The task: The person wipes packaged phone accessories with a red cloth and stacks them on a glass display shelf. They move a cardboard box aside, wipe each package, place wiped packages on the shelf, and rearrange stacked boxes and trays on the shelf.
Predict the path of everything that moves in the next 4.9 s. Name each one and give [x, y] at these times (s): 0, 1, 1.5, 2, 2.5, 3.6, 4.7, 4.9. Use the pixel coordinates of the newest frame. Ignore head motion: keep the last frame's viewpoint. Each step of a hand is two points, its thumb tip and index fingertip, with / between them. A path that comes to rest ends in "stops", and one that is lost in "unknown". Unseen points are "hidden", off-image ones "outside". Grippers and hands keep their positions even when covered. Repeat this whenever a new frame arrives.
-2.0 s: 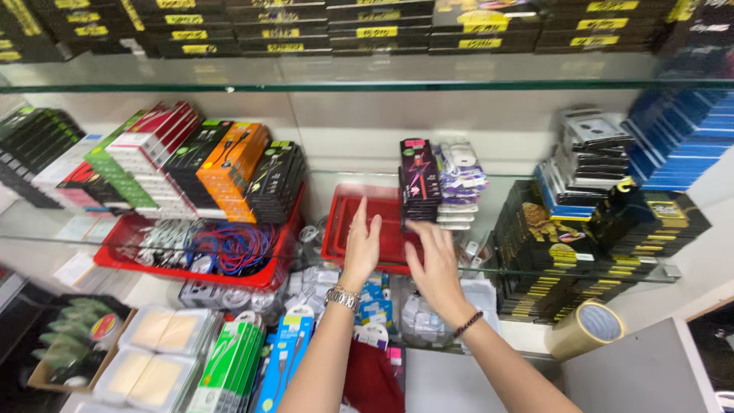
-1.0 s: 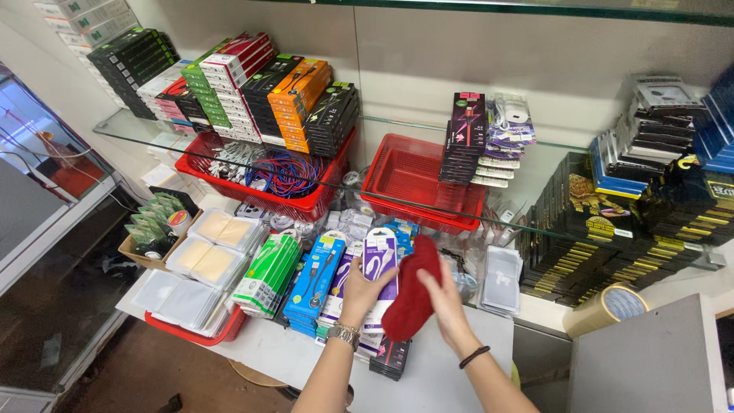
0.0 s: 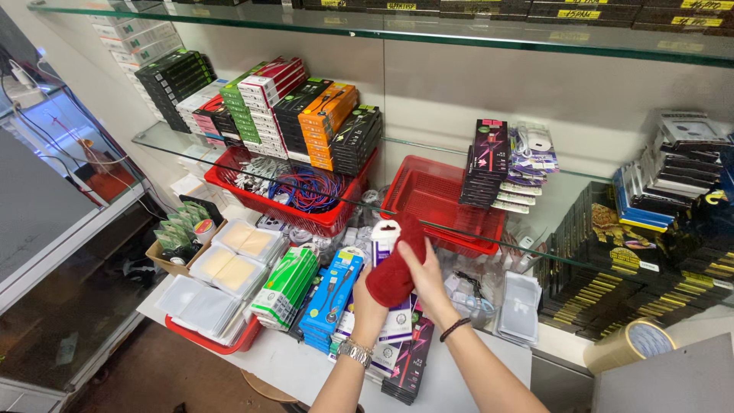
red cloth: [396, 270] [426, 287] [486, 277] [485, 278] [441, 300] [393, 263] [379, 265] [365, 273]
purple and white cable box: [390, 281] [378, 241] [454, 188] [450, 173] stops
purple and white cable box: hidden [395, 328] [395, 328] [395, 328] [394, 315] [380, 290] [350, 263] [333, 256]
left hand: [396, 272]/[388, 260] [369, 235]/[362, 225] [446, 196]/[420, 177] [447, 215]/[451, 193] [413, 330]/[390, 289] [386, 289]/[388, 274] [334, 233]/[349, 225] [313, 232]/[334, 223]
right hand: [406, 247]/[410, 232] [418, 271]/[422, 258] [489, 256]/[491, 250] [485, 255]/[485, 248] [442, 280]/[442, 276] [393, 260]/[399, 239] [372, 263]/[378, 243] [361, 293]/[363, 264]

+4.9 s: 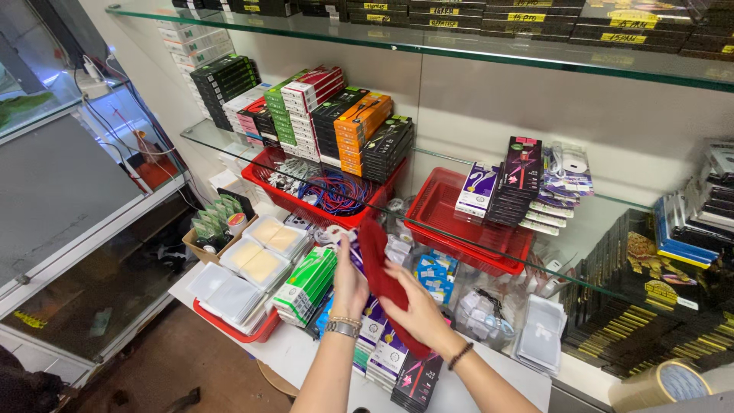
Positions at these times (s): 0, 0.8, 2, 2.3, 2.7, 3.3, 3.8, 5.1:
red cloth: [388, 281] [412, 338] [412, 338] [412, 338] [412, 338] [469, 314] [473, 349] [456, 254]
purple and white cable box: [358, 262] [393, 250] [483, 187] stops
black and pink cable box: [417, 376] [417, 376] [417, 376] [417, 376] [417, 376] [417, 376] hidden [426, 270]
left hand: [340, 236]/[361, 229] [388, 220]/[373, 211] [409, 241]/[412, 235] [421, 244]/[424, 239] [413, 251]/[419, 246] [417, 307]/[413, 300] [445, 349]/[442, 311] [429, 279]/[428, 269]
right hand: [382, 301]/[386, 272] [428, 278]/[420, 278] [441, 252]/[451, 227] [457, 225]/[458, 200] [438, 245]/[443, 229] [463, 313]/[476, 294] [465, 335]/[460, 323] [445, 243]/[448, 228]

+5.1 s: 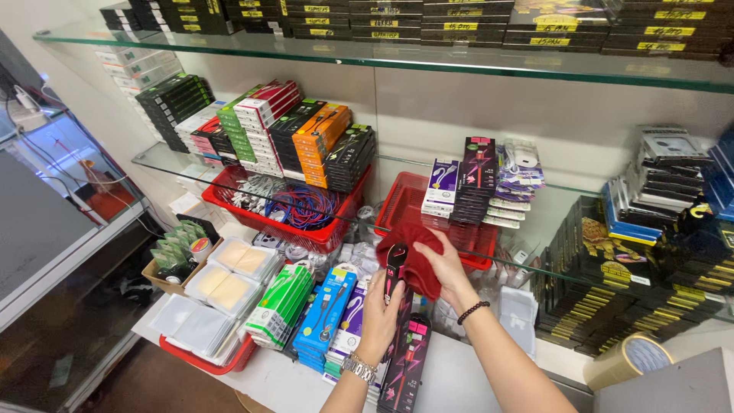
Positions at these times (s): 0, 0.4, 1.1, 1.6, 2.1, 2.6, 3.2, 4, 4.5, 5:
red cloth: [415, 258] [386, 257] [404, 262] [404, 262] [404, 262] [404, 262] [404, 262] [366, 304] [395, 290] [431, 277]
black and pink cable box: [393, 275] [369, 265] [399, 250] [483, 167] [476, 157] stops
black and pink cable box: [406, 363] [406, 363] [406, 363] [406, 363] [406, 363] [406, 363] [404, 309] [366, 270] [379, 273] [393, 276]
left hand: [400, 284]/[398, 273] [370, 257]/[370, 246] [388, 221]/[383, 215] [468, 197]/[458, 180] [434, 230]/[429, 214] [394, 320]/[395, 314] [392, 299]/[389, 286] [354, 272]/[376, 267] [399, 300]/[397, 282] [396, 294]/[392, 286]
right hand: [412, 246]/[414, 230] [391, 245]/[399, 229] [417, 278]/[422, 252] [480, 209]/[491, 183] [465, 239]/[466, 236] [411, 339]/[425, 331] [413, 291]/[417, 280] [360, 288]/[366, 255] [405, 242]/[407, 229] [434, 246]/[438, 232]

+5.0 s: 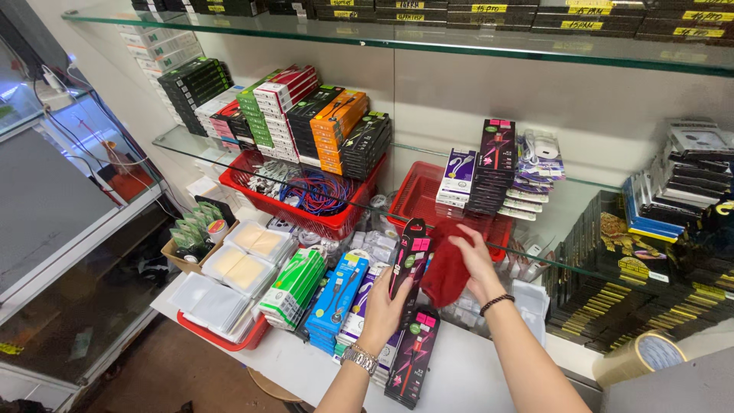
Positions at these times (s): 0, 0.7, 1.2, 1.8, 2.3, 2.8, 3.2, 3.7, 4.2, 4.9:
red cloth: [447, 266] [410, 303] [388, 286] [396, 318] [396, 318] [396, 318] [410, 312] [465, 365] [460, 312] [454, 251]
black and pink cable box: [409, 264] [371, 244] [343, 270] [436, 204] [502, 148] [499, 142] stops
black and pink cable box: [413, 353] [413, 353] [413, 353] [413, 353] [413, 353] [413, 353] [413, 353] [425, 339] [440, 327] [426, 274]
left hand: [410, 283]/[406, 275] [372, 245]/[370, 237] [319, 257]/[338, 248] [430, 206]/[415, 191] [483, 168]/[478, 154] [392, 245]/[395, 243] [367, 288]/[371, 289] [426, 359]/[426, 318] [431, 304]/[412, 277] [432, 292]/[429, 273]
right hand: [450, 237]/[453, 223] [401, 266]/[404, 253] [389, 261]/[399, 251] [449, 240]/[456, 217] [491, 187]/[506, 166] [409, 295]/[414, 275] [413, 304]/[426, 296] [475, 341]/[463, 340] [452, 300]/[452, 290] [446, 245]/[446, 237]

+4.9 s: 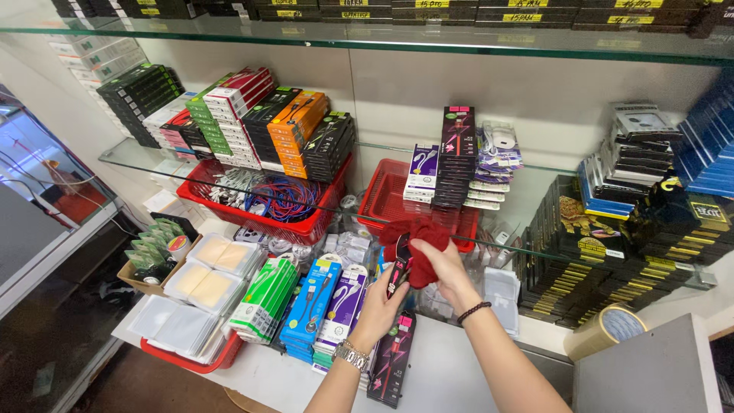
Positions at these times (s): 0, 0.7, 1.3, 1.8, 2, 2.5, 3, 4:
red cloth: [422, 247] [369, 275] [365, 306] [365, 306] [365, 306] [365, 306] [365, 306] [316, 309]
black and pink cable box: [398, 271] [343, 257] [362, 248] [464, 133] [466, 135] [455, 125] stops
black and pink cable box: [392, 358] [392, 358] [392, 358] [392, 358] [392, 358] [392, 358] [395, 346] [312, 277]
left hand: [407, 287]/[403, 268] [320, 245]/[331, 239] [355, 223]/[342, 210] [444, 151]/[435, 138] [451, 159]/[441, 145] [387, 272]/[390, 268] [378, 312]/[370, 293] [308, 274]/[338, 270]
right hand: [416, 239]/[416, 231] [368, 287]/[379, 257] [386, 271]/[387, 248] [464, 150]/[488, 128] [470, 156]/[484, 139] [418, 299]/[421, 309] [396, 339]/[413, 333] [336, 319]/[343, 278]

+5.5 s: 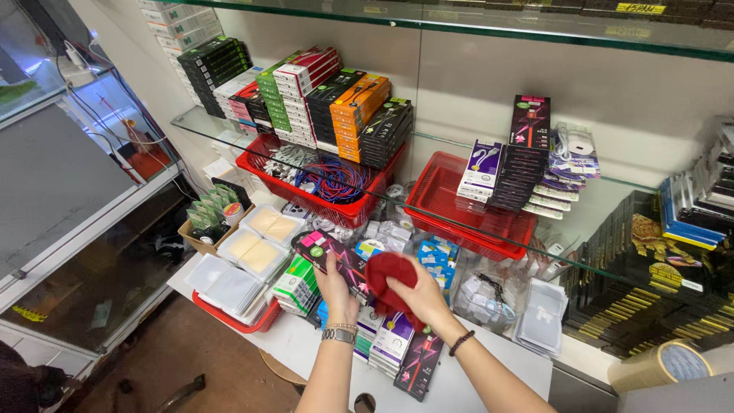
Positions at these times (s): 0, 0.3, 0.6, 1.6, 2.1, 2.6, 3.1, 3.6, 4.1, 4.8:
red cloth: [392, 281] [383, 276] [410, 312] [410, 312] [410, 312] [410, 312] [405, 301] [401, 290] [456, 248] [415, 308]
black and pink cable box: [333, 264] [325, 262] [379, 238] [546, 126] [535, 118] stops
black and pink cable box: [419, 363] [419, 363] [419, 363] [419, 363] [419, 363] [418, 357] [402, 281] [348, 271] [416, 292] [370, 260]
left hand: [331, 248]/[329, 242] [307, 249]/[316, 242] [376, 230]/[361, 216] [508, 140]/[492, 131] [469, 186]/[472, 179] [404, 307]/[404, 302] [402, 274]/[410, 269] [329, 255]/[352, 255] [425, 295]/[425, 290] [366, 248]/[372, 248]
right hand: [382, 286]/[388, 259] [382, 287]/[392, 262] [413, 264]/[408, 250] [557, 176]/[573, 163] [546, 227]/[546, 214] [419, 339]/[435, 336] [429, 263]/[423, 256] [388, 285]/[404, 260] [448, 225]/[457, 208] [399, 286]/[401, 266]

